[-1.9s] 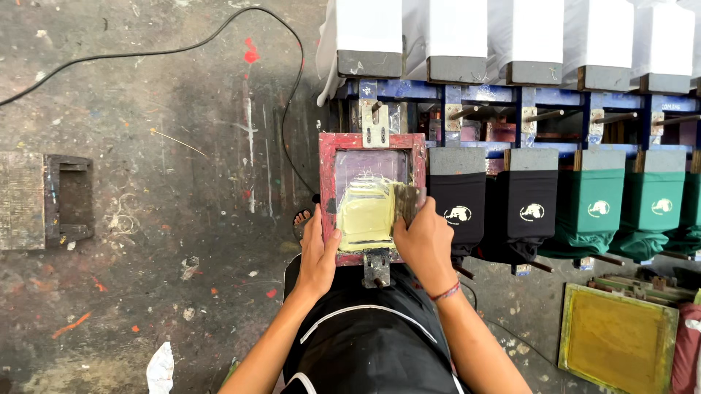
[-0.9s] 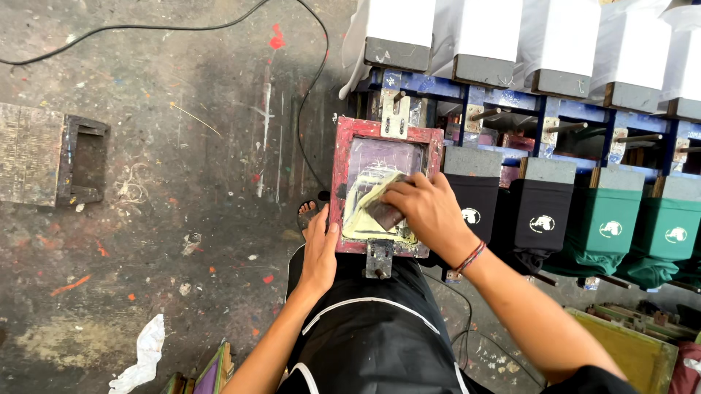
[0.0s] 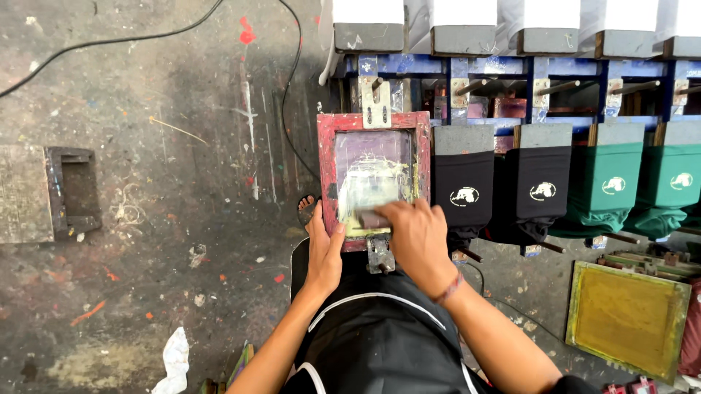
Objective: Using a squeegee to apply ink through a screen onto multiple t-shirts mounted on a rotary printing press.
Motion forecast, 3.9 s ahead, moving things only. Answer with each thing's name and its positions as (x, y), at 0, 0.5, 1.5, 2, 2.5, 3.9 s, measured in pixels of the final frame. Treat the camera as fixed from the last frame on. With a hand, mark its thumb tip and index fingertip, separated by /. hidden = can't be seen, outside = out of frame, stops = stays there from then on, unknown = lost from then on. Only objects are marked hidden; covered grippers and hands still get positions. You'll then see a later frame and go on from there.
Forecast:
red wooden printing screen: (375, 182) (375, 181) (479, 176) (478, 172) (480, 178) (573, 163)
small wooden squeegee: (378, 219) (376, 233) (492, 217) (483, 218) (471, 190) (584, 206)
left hand: (342, 227)/(319, 202) (377, 247)/(318, 195) (499, 219)/(417, 182) (482, 227)/(417, 186) (488, 235)/(417, 189) (594, 212)/(514, 181)
right hand: (400, 220)/(376, 213) (393, 247)/(379, 227) (518, 208)/(519, 172) (514, 225)/(525, 170) (485, 199)/(475, 196) (616, 202)/(602, 164)

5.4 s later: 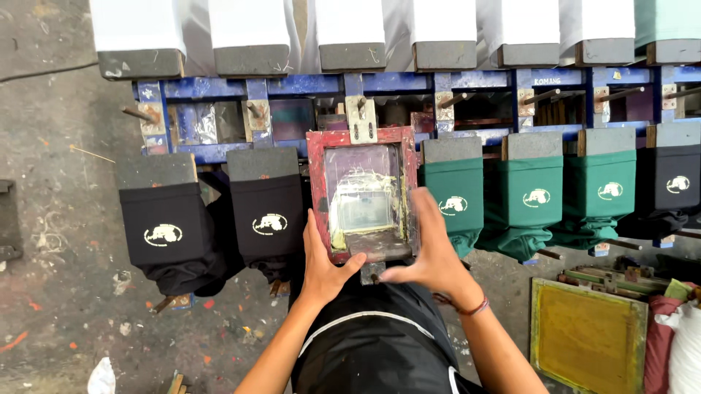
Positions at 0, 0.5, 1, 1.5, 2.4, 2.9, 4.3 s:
red wooden printing screen: (363, 195) (445, 200) (470, 185) (465, 184) (506, 192) (557, 175) (564, 180)
small wooden squeegee: (370, 242) (456, 243) (477, 228) (459, 211) (519, 242) (570, 214) (574, 221)
left hand: (366, 258)/(307, 208) (445, 247)/(378, 205) (481, 232)/(411, 196) (472, 236)/(406, 198) (521, 251)/(438, 202) (584, 215)/(503, 187) (584, 235)/(508, 192)
right hand: (375, 282)/(403, 200) (490, 232)/(489, 192) (511, 225)/(511, 174) (470, 214)/(466, 217) (561, 240)/(550, 183) (598, 201)/(588, 170) (604, 226)/(599, 174)

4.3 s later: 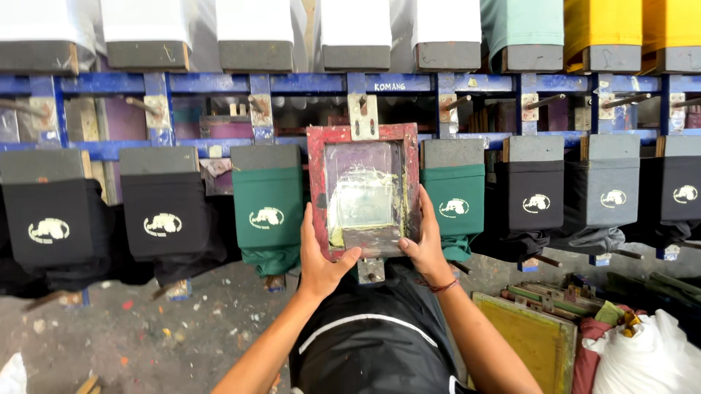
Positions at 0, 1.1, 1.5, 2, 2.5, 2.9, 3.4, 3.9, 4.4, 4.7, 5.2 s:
red wooden printing screen: (364, 192) (468, 188) (472, 187) (472, 186) (531, 192) (559, 177) (570, 182) (571, 183) (576, 182) (647, 192) (660, 181)
small wooden squeegee: (370, 238) (474, 233) (457, 221) (472, 232) (536, 239) (566, 214) (587, 225) (563, 225) (593, 225) (666, 228) (674, 220)
left hand: (363, 254)/(308, 202) (471, 241)/(410, 199) (476, 237)/(410, 195) (480, 244)/(412, 194) (544, 242)/(463, 197) (595, 216)/(508, 185) (579, 230)/(502, 192) (585, 239)/(504, 192) (589, 244)/(514, 196) (694, 231)/(586, 191) (676, 230)/(596, 191)
right hand: (397, 245)/(420, 187) (508, 229)/(517, 183) (476, 222)/(466, 218) (477, 258)/(488, 211) (582, 239)/(570, 196) (593, 205)/(590, 175) (585, 242)/(617, 182) (570, 227)/(558, 220) (620, 241)/(620, 180) (684, 223)/(670, 189) (698, 222)/(693, 175)

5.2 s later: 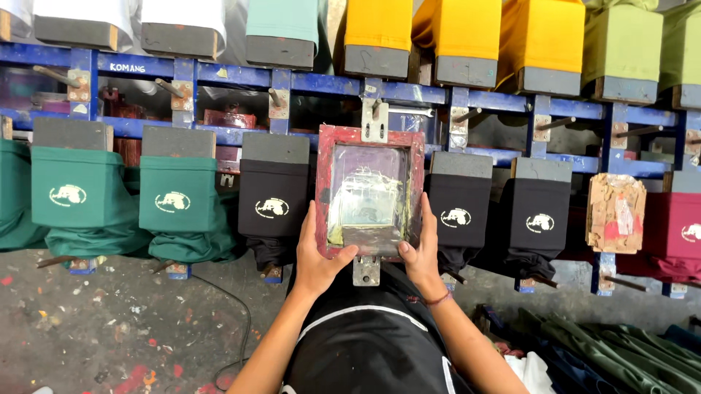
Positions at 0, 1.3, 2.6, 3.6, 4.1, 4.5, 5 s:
red wooden printing screen: (369, 193) (386, 198) (472, 201) (560, 212) (571, 202) stops
small wooden squeegee: (369, 236) (388, 249) (464, 213) (565, 251) (573, 245) (549, 240) (576, 249)
left hand: (359, 247)/(311, 199) (377, 253)/(325, 197) (472, 254)/(408, 204) (583, 247)/(497, 204) (575, 254)/(504, 208) (574, 255)/(502, 207) (579, 260)/(504, 207)
right hand: (397, 241)/(426, 191) (423, 248)/(444, 196) (477, 223)/(469, 221) (595, 249)/(599, 221) (611, 251)/(611, 205) (571, 242)/(562, 241) (582, 277)/(594, 227)

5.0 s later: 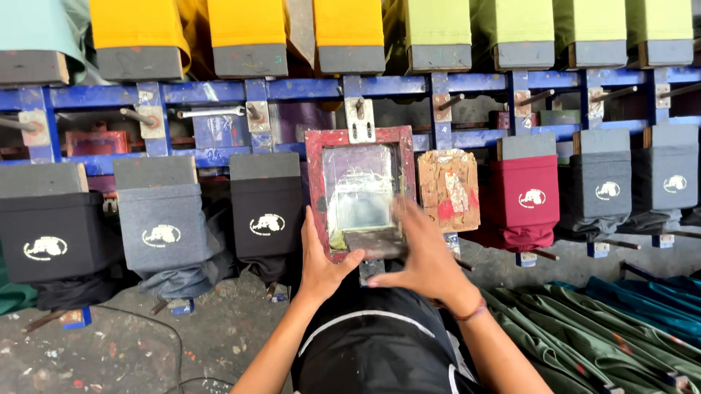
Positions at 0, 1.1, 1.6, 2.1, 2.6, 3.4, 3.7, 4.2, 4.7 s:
red wooden printing screen: (361, 194) (558, 173) (553, 173) (566, 179) stops
small wooden squeegee: (371, 241) (572, 204) (562, 214) (547, 192) (576, 195) (546, 225) (554, 214) (549, 205) (552, 221)
left hand: (366, 254)/(305, 204) (605, 204)/(506, 184) (564, 219)/(494, 190) (570, 216)/(499, 190) (556, 214)/(498, 190) (536, 212)/(498, 191) (534, 212)/(497, 191) (535, 211)/(498, 191) (577, 230)/(497, 190)
right hand: (378, 271)/(387, 214) (598, 190)/(584, 166) (593, 211)/(598, 169) (562, 197)/(555, 193) (576, 215)/(587, 202) (554, 214)/(551, 218) (556, 210)/(552, 214) (567, 206)/(550, 204) (569, 219)/(551, 216)

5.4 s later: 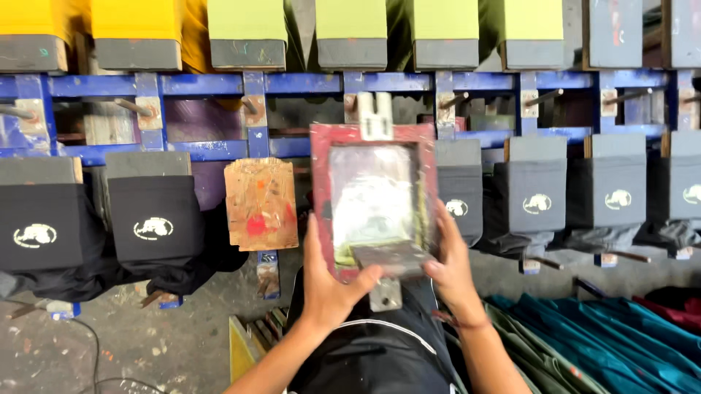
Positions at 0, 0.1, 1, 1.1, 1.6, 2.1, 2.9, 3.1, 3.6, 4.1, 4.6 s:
red wooden printing screen: (375, 201) (416, 204) (465, 185) (464, 187) (462, 184) (484, 190) (571, 177) (571, 181) (561, 182) (571, 183) (561, 185)
small wooden squeegee: (389, 259) (420, 261) (479, 232) (463, 233) (462, 237) (495, 244) (577, 223) (579, 226) (574, 224) (556, 204) (578, 230)
left hand: (380, 262)/(313, 209) (413, 266)/(345, 212) (469, 241)/(402, 200) (470, 242)/(402, 199) (473, 253)/(403, 200) (492, 252)/(419, 203) (585, 228)/(505, 193) (587, 233)/(504, 195) (581, 233)/(499, 195) (585, 230)/(501, 191) (577, 242)/(498, 194)
right hand: (428, 264)/(437, 193) (462, 262)/(468, 205) (476, 256)/(502, 197) (468, 246)/(471, 226) (480, 249)/(470, 235) (534, 245)/(537, 185) (607, 220)/(604, 176) (610, 227)/(608, 177) (615, 223)/(598, 171) (567, 208)/(560, 207) (577, 262)/(603, 195)

